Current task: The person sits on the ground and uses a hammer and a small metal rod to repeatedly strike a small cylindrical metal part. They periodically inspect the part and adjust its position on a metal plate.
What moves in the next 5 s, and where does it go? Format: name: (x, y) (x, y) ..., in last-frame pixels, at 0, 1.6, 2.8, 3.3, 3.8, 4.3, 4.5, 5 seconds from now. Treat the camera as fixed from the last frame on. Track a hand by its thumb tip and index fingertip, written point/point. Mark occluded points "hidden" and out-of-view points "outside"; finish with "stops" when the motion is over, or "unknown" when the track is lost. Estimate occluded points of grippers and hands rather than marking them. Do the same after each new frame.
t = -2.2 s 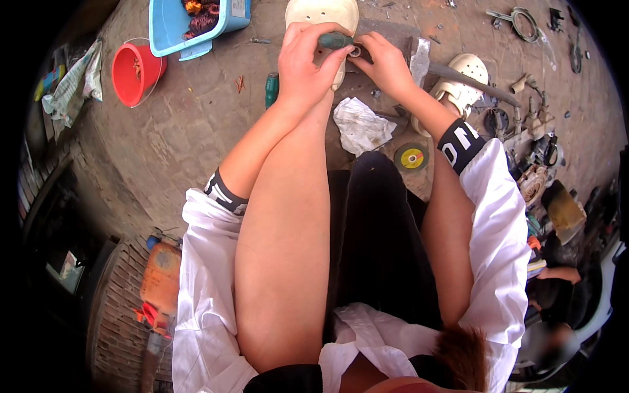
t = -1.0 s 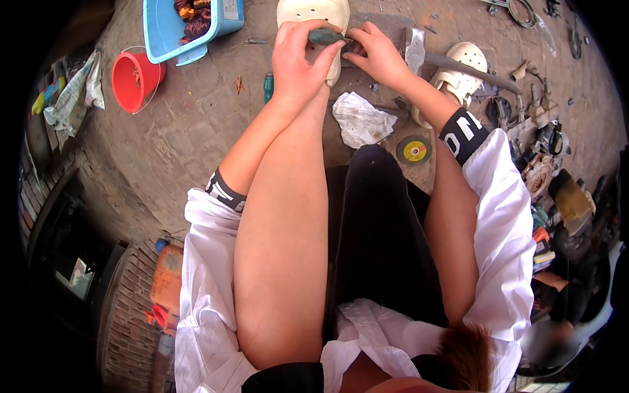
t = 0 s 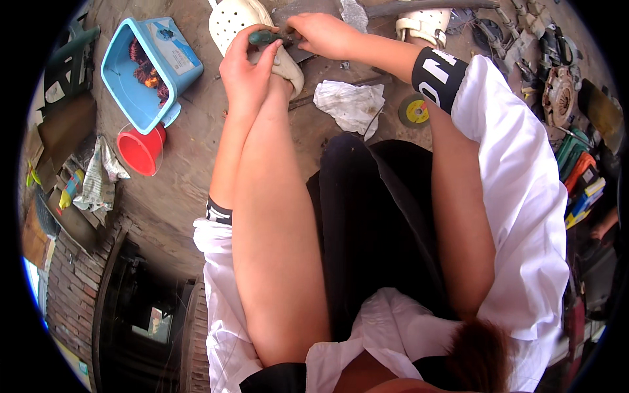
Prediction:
green-handled screwdriver: (264, 37) (369, 15) (373, 14) (340, 26) (332, 26) (323, 29) (327, 27) (313, 31)
small cylindrical metal part: (292, 37) (324, 28) hidden hidden hidden hidden hidden (278, 35)
left hand: (279, 42)/(267, 29) (318, 36)/(320, 20) (302, 28)/(299, 29) (287, 24)/(283, 24) (283, 31)/(281, 30) (275, 29)/(273, 25) (277, 27)/(276, 23) (271, 34)/(270, 27)
right hand: (301, 42)/(291, 31) (338, 29)/outside (362, 10)/(360, 12) (344, 29)/(344, 17) (336, 32)/(340, 25) (327, 33)/(336, 29) (330, 32)/(339, 29) (318, 37)/(330, 29)

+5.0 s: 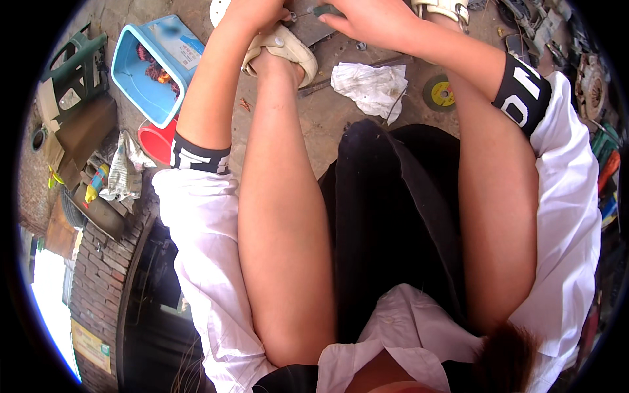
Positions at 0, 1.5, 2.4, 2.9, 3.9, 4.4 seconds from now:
green-handled screwdriver: (323, 11) (318, 11) (301, 4) (312, 9) (248, 13) (246, 12)
left hand: (283, 16)/(281, 9) (276, 5)/outside (303, 17)/outside (306, 22)/(307, 2) (267, 10)/(249, 8) (265, 9)/(250, 6)
right hand: (330, 16)/(342, 8) (319, 15)/(331, 8) outside outside outside outside

